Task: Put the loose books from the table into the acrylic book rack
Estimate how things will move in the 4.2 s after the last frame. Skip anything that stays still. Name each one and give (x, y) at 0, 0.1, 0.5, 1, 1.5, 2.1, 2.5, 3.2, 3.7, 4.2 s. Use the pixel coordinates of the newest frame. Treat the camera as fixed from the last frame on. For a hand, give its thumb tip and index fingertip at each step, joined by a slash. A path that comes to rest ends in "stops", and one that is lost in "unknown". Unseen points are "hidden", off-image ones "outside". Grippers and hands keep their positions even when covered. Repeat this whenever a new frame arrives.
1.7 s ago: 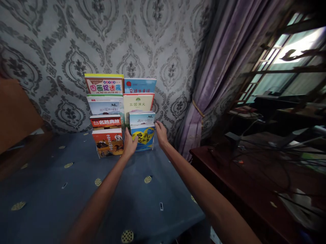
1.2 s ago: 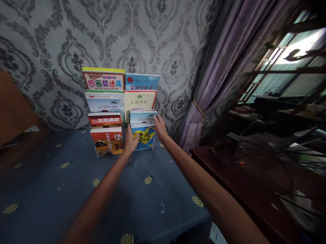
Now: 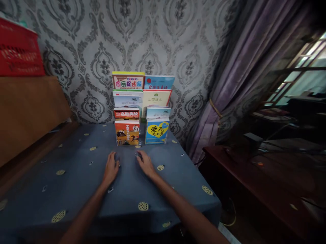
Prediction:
left hand: (118, 158)/(117, 150) (116, 161)/(117, 153) (117, 152)/(116, 145) (119, 136)/(115, 129) (120, 131)/(116, 123) (121, 131)/(116, 123) (119, 130)/(114, 122) (118, 148)/(117, 142) (122, 154)/(124, 150) (123, 157)/(125, 153)
right hand: (138, 156)/(135, 151) (137, 162)/(134, 156) (139, 156)/(138, 151) (136, 141)/(140, 134) (134, 135)/(140, 128) (134, 135)/(140, 127) (135, 135)/(140, 128) (137, 153)/(133, 151) (140, 151)/(137, 149) (144, 149)/(141, 147)

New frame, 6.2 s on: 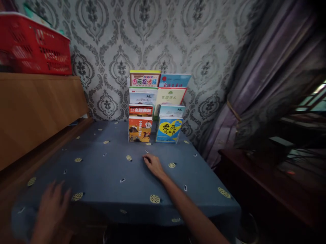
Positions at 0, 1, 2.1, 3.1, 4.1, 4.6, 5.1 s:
left hand: (75, 183)/(74, 177) (132, 128)/(127, 121) (135, 125)/(130, 117) (136, 125)/(129, 116) (133, 115)/(127, 107) (135, 112)/(131, 103) (132, 111)/(130, 104)
right hand: (145, 158)/(140, 157) (149, 128)/(154, 126) (147, 121)/(149, 118) (145, 120)/(151, 114) (148, 113)/(155, 107) unknown

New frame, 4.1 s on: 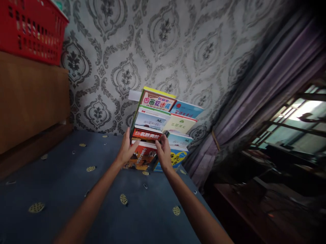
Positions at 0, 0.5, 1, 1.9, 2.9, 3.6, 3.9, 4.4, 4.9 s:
left hand: (138, 140)/(130, 128) (141, 137)/(136, 124) (138, 136)/(134, 124) (135, 150)/(134, 139) (140, 137)/(135, 126) (143, 125)/(139, 113) (157, 119)/(157, 106) (161, 121)/(159, 110) (171, 198)/(182, 189)

